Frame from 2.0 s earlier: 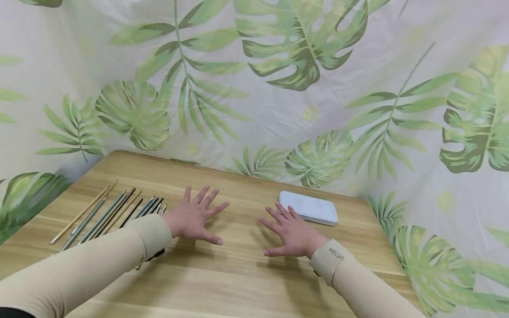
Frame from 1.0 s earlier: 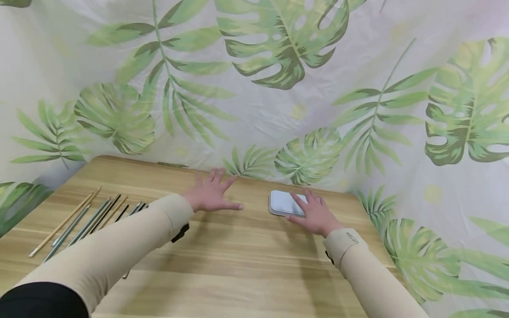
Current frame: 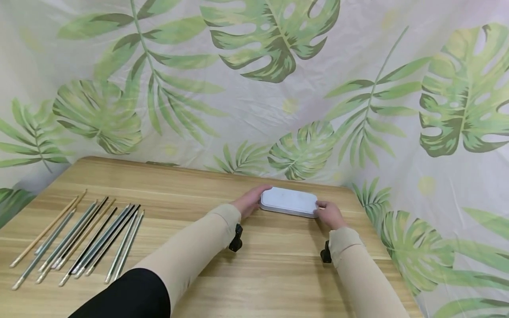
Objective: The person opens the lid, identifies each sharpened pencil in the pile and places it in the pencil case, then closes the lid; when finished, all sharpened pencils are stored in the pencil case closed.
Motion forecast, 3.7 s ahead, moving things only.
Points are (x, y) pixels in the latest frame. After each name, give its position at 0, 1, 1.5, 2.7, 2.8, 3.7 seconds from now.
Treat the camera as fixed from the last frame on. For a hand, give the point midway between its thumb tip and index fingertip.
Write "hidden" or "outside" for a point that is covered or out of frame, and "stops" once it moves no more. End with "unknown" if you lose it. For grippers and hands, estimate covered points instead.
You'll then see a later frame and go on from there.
pale blue pencil case: (289, 202) (242, 222) (223, 239) (218, 232) (218, 232) (224, 236)
left hand: (262, 187) (202, 214) (181, 231) (187, 224) (187, 224) (187, 238)
right hand: (306, 205) (265, 230) (251, 247) (216, 234) (216, 233) (226, 197)

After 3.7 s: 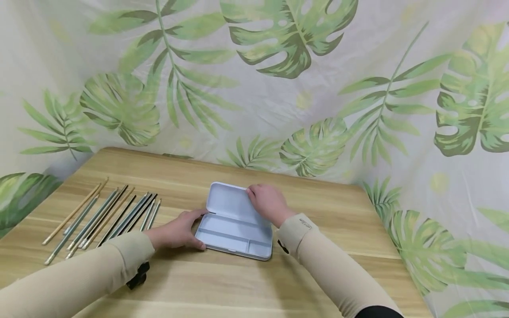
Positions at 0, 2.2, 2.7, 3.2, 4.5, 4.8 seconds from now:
yellow pencil: (72, 213) (72, 213) (71, 212) (80, 189) (224, 215) (233, 222)
right hand: (239, 190) (254, 231) stops

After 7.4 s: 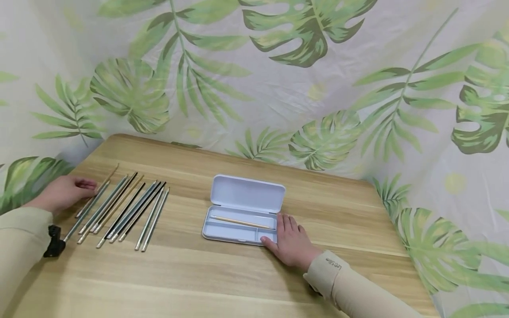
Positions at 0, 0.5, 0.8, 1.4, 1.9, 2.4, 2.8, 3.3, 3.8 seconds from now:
yellow pencil: (99, 190) (125, 181) (140, 176) (170, 166) (221, 185) (244, 205) (242, 206) (244, 214) (242, 222)

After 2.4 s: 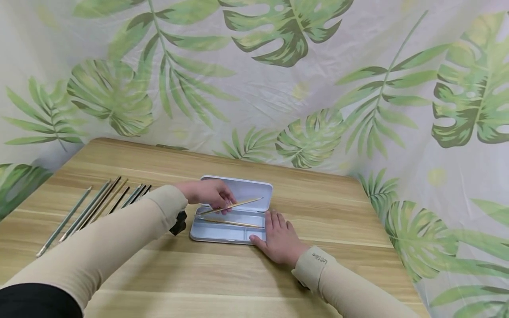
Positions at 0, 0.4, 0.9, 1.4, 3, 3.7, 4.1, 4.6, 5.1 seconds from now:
yellow pencil: (231, 206) (230, 207) (232, 214) (231, 222) stops
teal pencil: (64, 221) (64, 221) (64, 221) (64, 221) hidden (75, 189) (125, 166) (165, 162) (193, 175)
left hand: (222, 205) (225, 207) (223, 214) (209, 201) unknown

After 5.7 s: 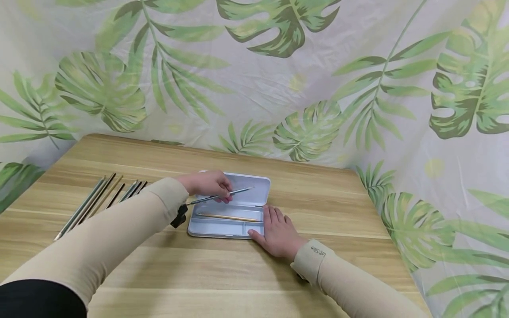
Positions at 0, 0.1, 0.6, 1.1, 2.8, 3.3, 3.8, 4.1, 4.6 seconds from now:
teal pencil: (219, 196) (222, 199) (230, 204) (230, 211) (228, 215) stops
teal pencil: (80, 208) (80, 208) (80, 208) (80, 208) (80, 208) (80, 203) (80, 198) (114, 177) (172, 170)
left hand: (221, 196) (224, 199) (227, 207) (227, 210) (79, 195) unknown

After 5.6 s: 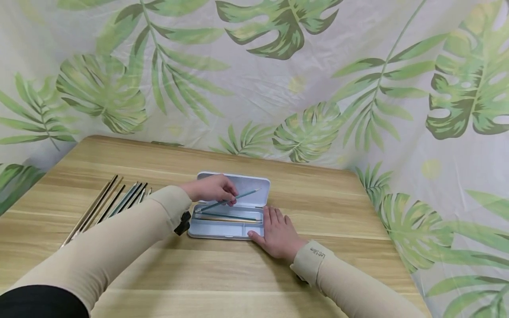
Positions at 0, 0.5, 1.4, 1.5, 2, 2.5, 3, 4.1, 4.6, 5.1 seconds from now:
teal pencil: (227, 201) (230, 209) (228, 215) stops
teal pencil: (114, 214) (114, 214) (114, 214) (114, 214) (114, 214) (114, 214) (119, 215) (180, 168) (213, 179) (227, 200)
left hand: (227, 198) (226, 209) (171, 184) (160, 181) (112, 189) (119, 198) (123, 202) (181, 158) (215, 171) (230, 197)

